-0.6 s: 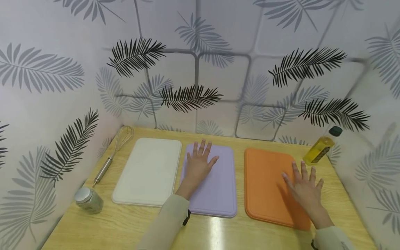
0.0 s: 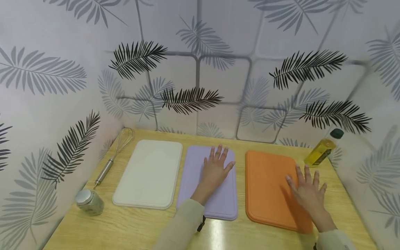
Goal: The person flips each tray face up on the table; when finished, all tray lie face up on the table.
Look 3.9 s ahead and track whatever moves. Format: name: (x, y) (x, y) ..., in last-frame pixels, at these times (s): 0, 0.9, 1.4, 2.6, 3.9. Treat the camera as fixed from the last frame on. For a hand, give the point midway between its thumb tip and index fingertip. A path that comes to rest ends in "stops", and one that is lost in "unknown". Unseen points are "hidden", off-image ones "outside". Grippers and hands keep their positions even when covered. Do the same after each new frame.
left hand: (229, 152) (245, 163) (255, 168) (261, 179) (259, 184)

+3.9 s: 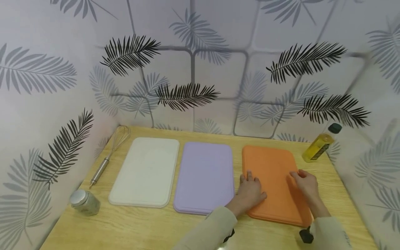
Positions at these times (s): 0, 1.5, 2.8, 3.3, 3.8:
orange tray: (274, 184) (277, 180) (277, 176) (278, 175) (278, 172)
left hand: (257, 181) (253, 180) (255, 194) stops
right hand: (288, 167) (294, 163) (294, 155) (292, 152) (292, 147)

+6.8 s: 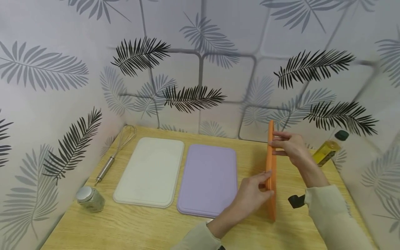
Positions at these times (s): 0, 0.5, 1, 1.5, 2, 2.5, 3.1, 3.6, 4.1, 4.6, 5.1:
orange tray: (271, 168) (272, 169) (270, 171) (270, 172) (270, 174) (266, 173) (264, 172) (268, 174) (272, 177) (277, 180) (278, 183)
left hand: (268, 177) (264, 177) (257, 176) (254, 175) (250, 176) (244, 175) (236, 175) (236, 180) (241, 188) (248, 194) (252, 195)
right hand: (267, 136) (274, 140) (283, 171) (282, 172) (281, 172) (282, 172) (282, 173) (288, 172) (294, 171) (298, 173) (297, 176)

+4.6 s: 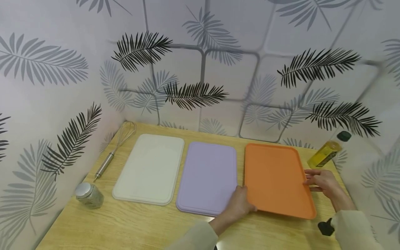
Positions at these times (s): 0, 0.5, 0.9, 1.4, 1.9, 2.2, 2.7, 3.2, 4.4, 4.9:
left hand: (248, 193) (252, 194) (254, 195) (255, 196) (253, 196) (248, 189) (213, 167) (197, 163) (199, 167) (199, 168)
right hand: (298, 173) (298, 176) (299, 178) (299, 178) (296, 171) (278, 165) (254, 164) (241, 163) (232, 168) (233, 168)

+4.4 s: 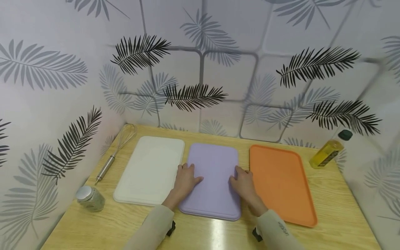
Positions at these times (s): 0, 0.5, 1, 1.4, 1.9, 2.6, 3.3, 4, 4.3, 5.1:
purple tray: (211, 181) (212, 181) (213, 180) (213, 180) (215, 181) (217, 179) (220, 177) (223, 174) (225, 172) (225, 168)
left hand: (199, 168) (199, 169) (199, 167) (200, 168) (200, 172) (201, 188) (201, 193) (205, 193) (207, 194) (211, 194)
right hand: (233, 168) (234, 168) (237, 164) (238, 162) (240, 162) (241, 158) (242, 156) (243, 149) (244, 146) (240, 137)

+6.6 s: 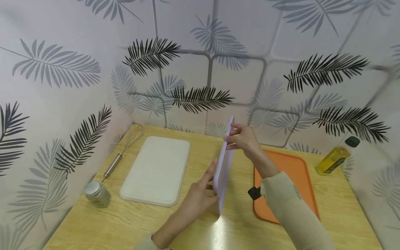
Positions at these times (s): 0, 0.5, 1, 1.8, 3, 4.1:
purple tray: (224, 167) (220, 168) (218, 169) (217, 172) (215, 172) (212, 173)
left hand: (217, 175) (213, 174) (210, 175) (208, 179) (197, 179) (187, 179)
right hand: (226, 131) (219, 131) (215, 133) (211, 135) (232, 164) (237, 169)

